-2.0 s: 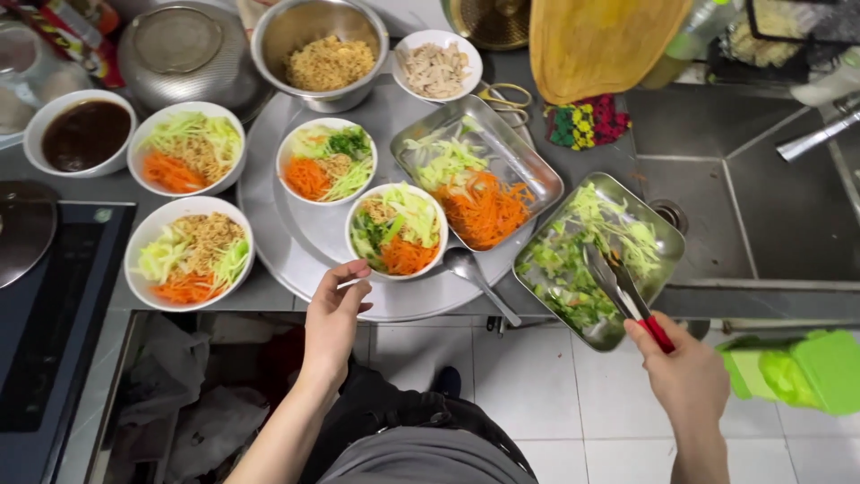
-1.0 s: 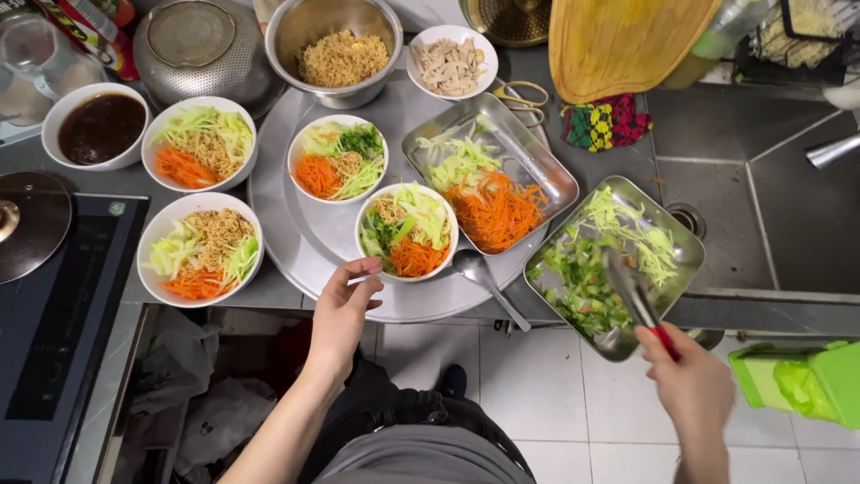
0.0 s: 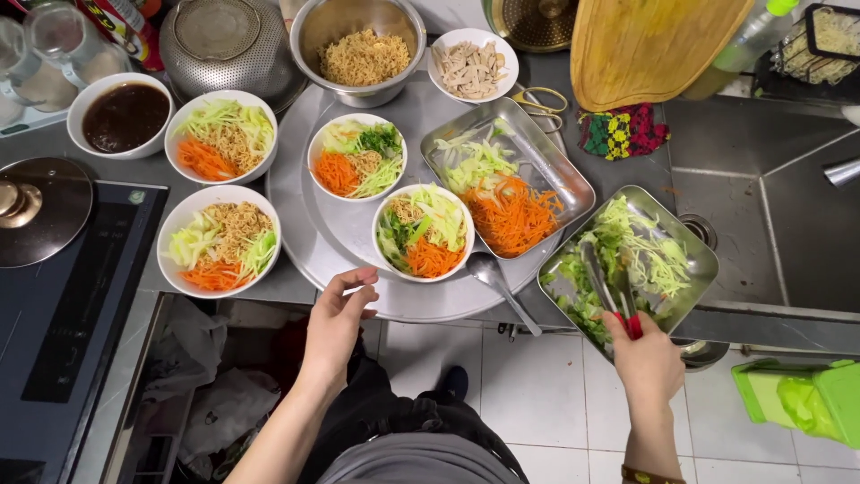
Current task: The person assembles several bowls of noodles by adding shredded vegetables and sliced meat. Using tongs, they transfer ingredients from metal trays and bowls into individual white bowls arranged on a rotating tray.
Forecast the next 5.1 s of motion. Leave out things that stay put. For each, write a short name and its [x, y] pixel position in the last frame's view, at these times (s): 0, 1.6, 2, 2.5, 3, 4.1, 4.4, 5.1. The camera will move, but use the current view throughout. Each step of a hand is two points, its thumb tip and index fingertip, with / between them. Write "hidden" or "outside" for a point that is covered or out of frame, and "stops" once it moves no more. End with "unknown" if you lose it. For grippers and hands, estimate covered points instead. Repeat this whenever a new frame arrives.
metal tongs with red handles: [614, 296] hidden [372, 112] [301, 125] [279, 101] [277, 108] [259, 121] [241, 143]
bunch of chopped leafy greens: [598, 251] hidden [268, 57] [250, 160] [230, 155] [235, 159] stops
left hand: [370, 293]/[375, 274] [330, 273]/[339, 260] [220, 263]/[227, 247] [89, 284]/[104, 268] [95, 254]/[113, 239] [112, 258]/[131, 245] [134, 249]/[153, 237] [114, 257]/[134, 245]

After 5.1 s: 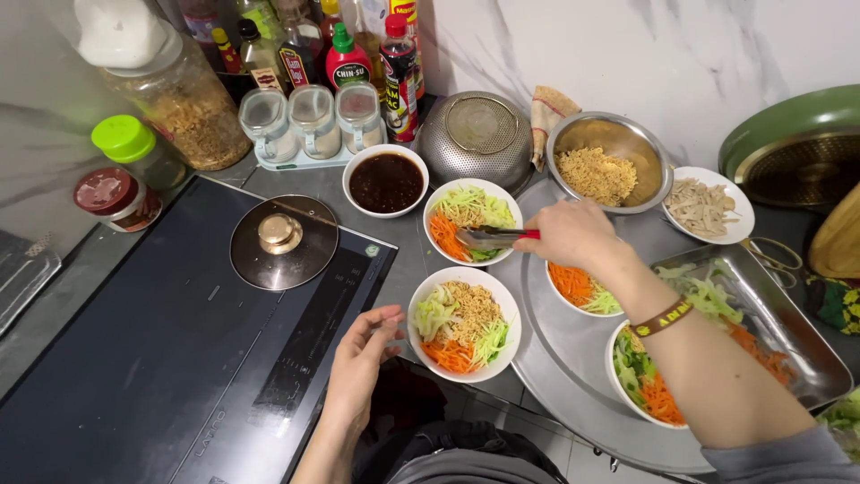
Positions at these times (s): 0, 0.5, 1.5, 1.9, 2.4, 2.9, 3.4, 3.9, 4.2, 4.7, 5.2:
metal tongs with red handles: [508, 237] [535, 209] [617, 251] outside outside outside outside outside outside [571, 308] [533, 310]
bunch of chopped leafy greens: hidden hidden hidden hidden hidden hidden outside outside outside [509, 280] [474, 292]
left hand: [394, 321]/[402, 310] [393, 319]/[401, 309] [399, 341]/[390, 319] [557, 358]/[556, 336] [709, 479]/[713, 453] outside/[722, 461] [705, 473]/[700, 445] [670, 451]/[667, 422] [568, 393]/[566, 367] [412, 374]/[400, 351] [383, 370]/[376, 349]
right hand: [513, 244]/[532, 243] [549, 223]/[553, 205] [634, 282]/[635, 298] outside outside outside outside outside outside [594, 348]/[600, 317] [554, 343]/[555, 314]

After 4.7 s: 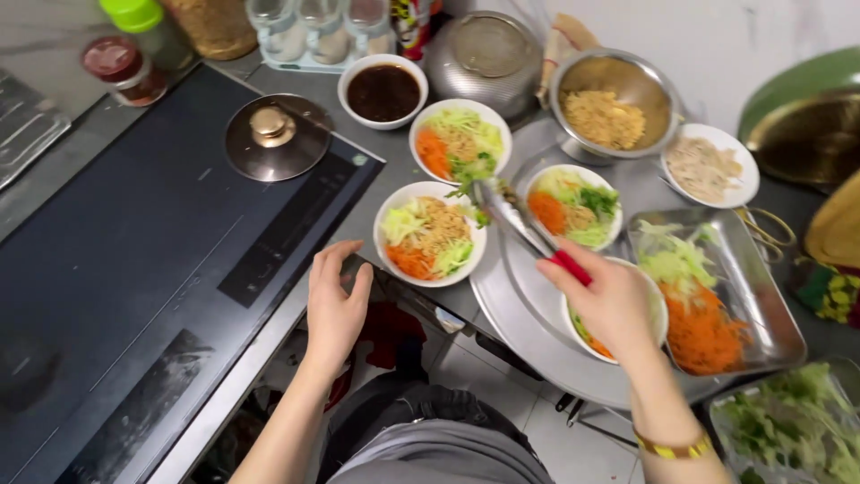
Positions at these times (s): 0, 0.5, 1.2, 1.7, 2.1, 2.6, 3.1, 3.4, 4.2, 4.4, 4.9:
metal tongs with red handles: [531, 231] [499, 235] [509, 247] [604, 294] [684, 318] [722, 361] [799, 360] [796, 337] [735, 350] [734, 344] [757, 299]
bunch of chopped leafy greens: [473, 192] [444, 207] [443, 206] [449, 215] stops
left hand: [367, 267]/[361, 247] [343, 261]/[342, 245] [373, 250]/[367, 234] [412, 267]/[385, 240] [405, 251]/[359, 221] [421, 244]/[393, 201] [451, 251]/[436, 210] [472, 264]/[460, 223] [424, 233]/[423, 210] [371, 214]/[374, 202] [368, 216]/[345, 219]
right hand: [543, 270]/[558, 246] [511, 267]/[522, 244] [520, 277]/[528, 257] [618, 311]/[581, 316] [695, 334]/[637, 306] [777, 369]/[671, 321] [773, 368]/[801, 405] [756, 344]/[804, 370] [726, 344]/[753, 371] [722, 343]/[763, 374] [732, 298]/[777, 331]

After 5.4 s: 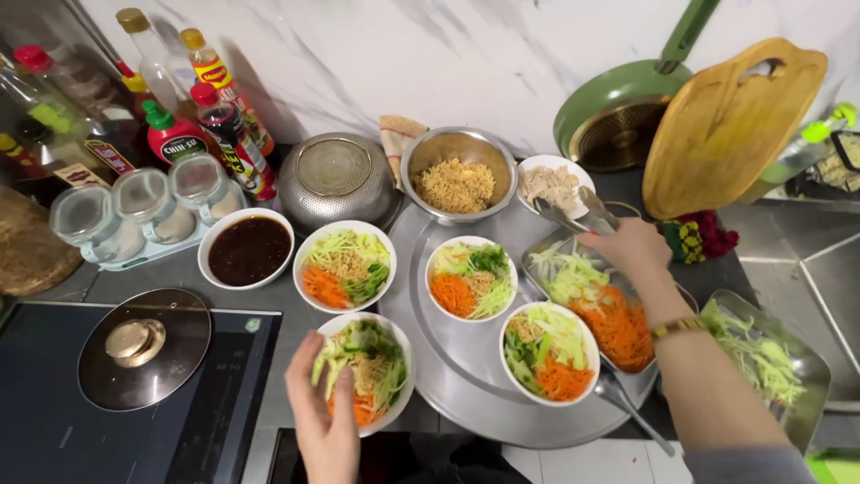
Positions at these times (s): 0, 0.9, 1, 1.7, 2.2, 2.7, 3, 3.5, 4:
metal tongs with red handles: [589, 223] [599, 187] [599, 186] [593, 177] [393, 259] [392, 258] [396, 260] [382, 270] [393, 261]
portion of sliced pale meat: hidden [576, 162] [576, 160] [557, 143] [346, 257] [337, 271] stops
left hand: [345, 374]/[319, 338] [428, 351]/[422, 328] [430, 349]/[424, 327] [412, 348]/[407, 326] [334, 388]/[328, 367] [316, 366]/[309, 345] [317, 359]/[312, 338] [330, 363]/[325, 344] [293, 384]/[286, 365]
right hand: [576, 236]/[609, 252] [599, 197]/[620, 193] [601, 197]/[621, 193] [597, 194]/[605, 193] [411, 272]/[420, 257] [406, 283]/[416, 261] [413, 277]/[421, 260] [395, 295]/[404, 282] [410, 282]/[417, 266]

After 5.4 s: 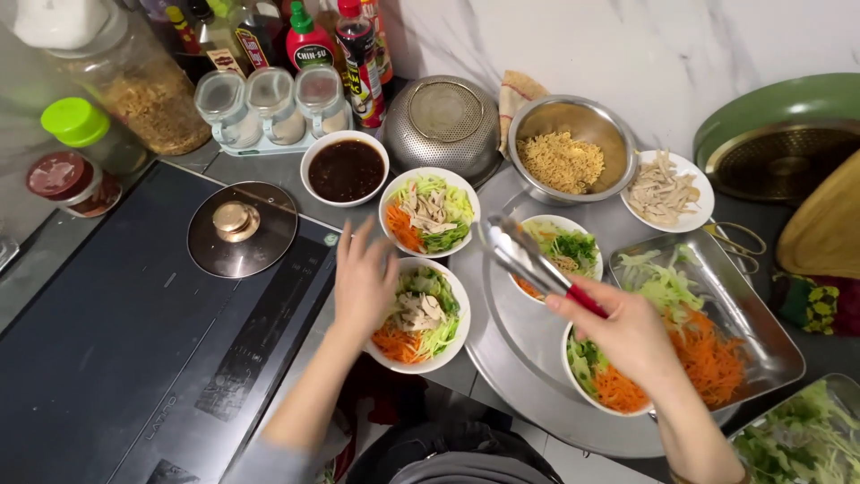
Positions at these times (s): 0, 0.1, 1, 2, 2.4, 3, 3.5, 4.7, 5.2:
metal tongs with red handles: [540, 268] [546, 262] [679, 190] [689, 200] [709, 205] [695, 216] [730, 211] [610, 289] [706, 225]
portion of sliced pale meat: hidden hidden hidden [703, 172] [725, 165] [718, 186] [756, 168] [602, 262] [638, 250]
left hand: [392, 257]/[393, 244] [404, 216]/[400, 210] [422, 219]/[412, 204] [450, 292]/[446, 268] [457, 295]/[452, 267] [475, 301]/[472, 273] [481, 301]/[478, 275] [507, 312]/[506, 291] [509, 318]/[508, 292]
right hand: [547, 313]/[566, 290] [556, 305]/[574, 282] [676, 213]/[707, 207] [695, 215]/[704, 215] [714, 220]/[734, 216] [699, 231]/[710, 233] [730, 234]/[737, 231] [625, 321]/[635, 305] [700, 240]/[730, 255]

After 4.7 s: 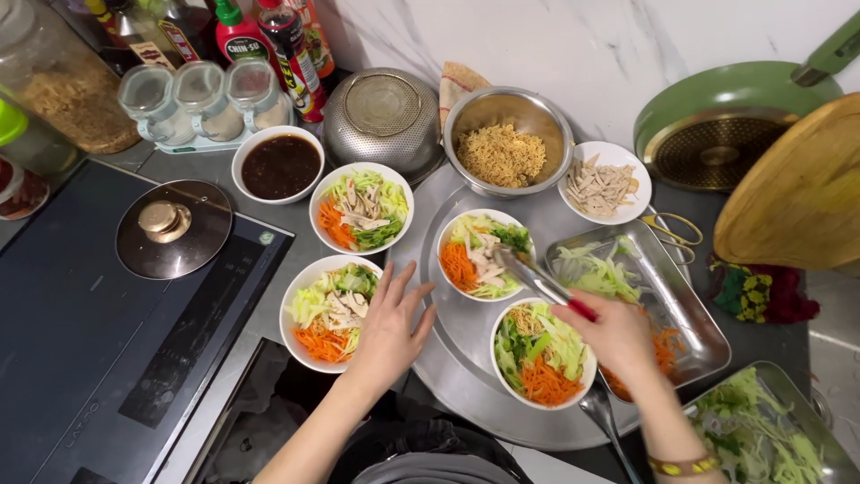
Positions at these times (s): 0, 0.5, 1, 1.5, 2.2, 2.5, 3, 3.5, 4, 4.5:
metal tongs with red handles: [543, 284] [639, 217] [622, 202] [620, 202] [643, 194] [654, 196] [612, 348] [606, 362] [631, 341] [628, 204]
small white bowl of noodles and vegetables: [543, 354] [543, 354] [543, 354] [543, 354] [540, 352] [527, 346] [527, 332] stops
portion of sliced pale meat: [489, 259] [513, 246] stops
portion of sliced pale meat: hidden hidden hidden [597, 179] [622, 160] [634, 155] [548, 303] [528, 325] stops
left hand: [433, 310]/[434, 288] [436, 315]/[436, 289] [435, 327]/[435, 298] [473, 312]/[459, 302] [502, 368]/[501, 354] [488, 353]/[486, 343] [458, 317]/[458, 309] [465, 327]/[466, 311] [460, 328]/[463, 312] [456, 334]/[458, 318]
right hand: [554, 315]/[569, 299] [631, 232]/[664, 246] [622, 216]/[637, 221] [620, 216]/[634, 226] [642, 212]/[662, 210] [656, 219]/[671, 217] [637, 390]/[638, 362] [620, 402]/[633, 374] [642, 375]/[650, 351] [621, 220]/[649, 236]

